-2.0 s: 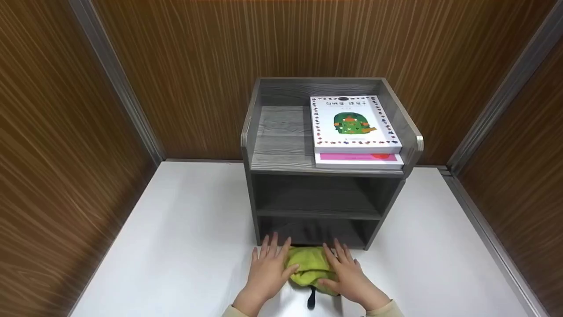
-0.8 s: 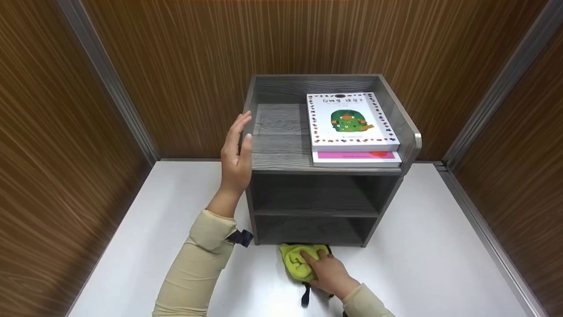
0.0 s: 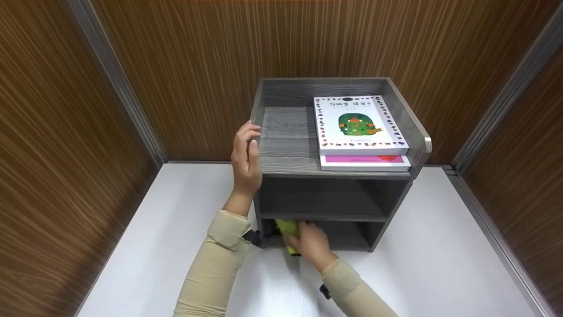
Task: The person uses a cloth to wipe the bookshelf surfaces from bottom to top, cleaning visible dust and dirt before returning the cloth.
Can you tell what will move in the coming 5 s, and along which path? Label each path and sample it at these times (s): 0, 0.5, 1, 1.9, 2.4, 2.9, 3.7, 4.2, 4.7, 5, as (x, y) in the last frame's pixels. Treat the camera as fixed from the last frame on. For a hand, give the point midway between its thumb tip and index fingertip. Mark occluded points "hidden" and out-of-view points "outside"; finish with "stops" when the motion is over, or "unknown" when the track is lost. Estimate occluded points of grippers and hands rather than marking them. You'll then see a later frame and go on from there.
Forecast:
yellow-green cleaning cloth: (289, 235) (282, 239) (314, 238) (341, 240) (289, 239) (291, 240) (348, 240) (346, 240) (305, 237) (284, 239)
right hand: (295, 229) (275, 227) (306, 223) (332, 222) (283, 226) (285, 227) (343, 223) (340, 223) (296, 221) (277, 227)

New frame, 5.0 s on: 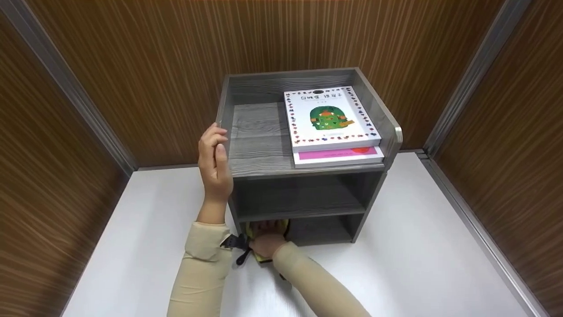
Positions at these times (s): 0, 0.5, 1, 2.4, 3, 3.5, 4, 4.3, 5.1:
yellow-green cleaning cloth: (266, 239) (286, 234) (326, 231) (299, 230) (268, 240) (303, 237) (328, 235) (322, 233) (266, 238)
right hand: (258, 227) (278, 218) (318, 214) (291, 209) (257, 227) (294, 223) (320, 220) (313, 216) (256, 224)

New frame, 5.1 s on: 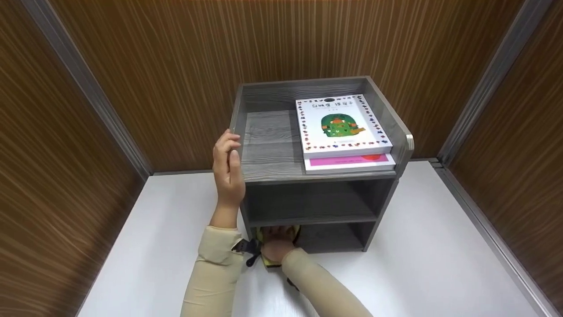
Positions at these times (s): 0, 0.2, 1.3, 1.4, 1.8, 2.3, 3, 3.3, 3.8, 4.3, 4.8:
yellow-green cleaning cloth: (276, 244) (277, 244) (280, 244) (282, 244) (286, 243) (293, 242) (299, 241) (299, 241) (299, 241) (308, 240) (312, 239)
right hand: (266, 230) (267, 231) (270, 231) (272, 230) (277, 228) (283, 225) (290, 225) (289, 224) (290, 224) (300, 235) (304, 233)

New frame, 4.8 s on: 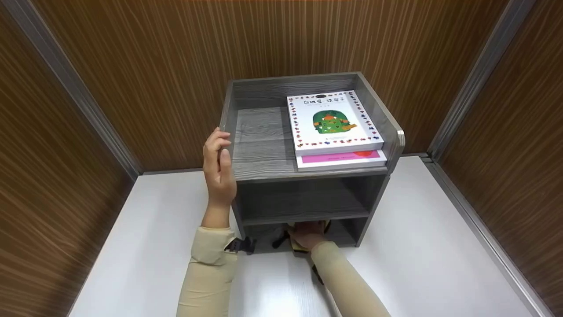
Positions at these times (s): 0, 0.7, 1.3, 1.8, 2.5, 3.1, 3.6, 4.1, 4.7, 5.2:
yellow-green cleaning cloth: (305, 236) (305, 235) (308, 234) (315, 233) (324, 233) (329, 234) (332, 234) (332, 235) (319, 235) (292, 237)
right hand: (297, 230) (298, 231) (302, 230) (306, 222) (316, 225) (322, 228) (324, 216) (325, 218) (309, 217) (282, 222)

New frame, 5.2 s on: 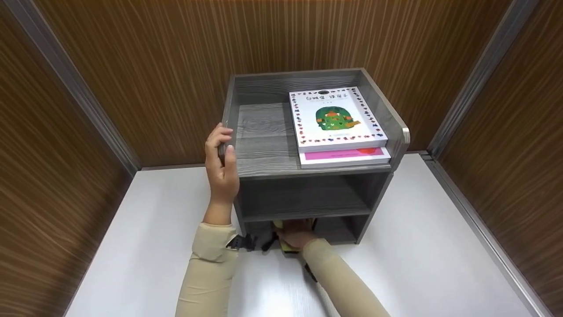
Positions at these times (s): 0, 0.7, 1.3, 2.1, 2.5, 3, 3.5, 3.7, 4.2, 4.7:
yellow-green cleaning cloth: (293, 234) (274, 241) (271, 241) (270, 235) (275, 233) (299, 231) (324, 228) (326, 228) (327, 233) (325, 233)
right hand: (282, 219) (265, 228) (262, 229) (262, 220) (271, 220) unknown

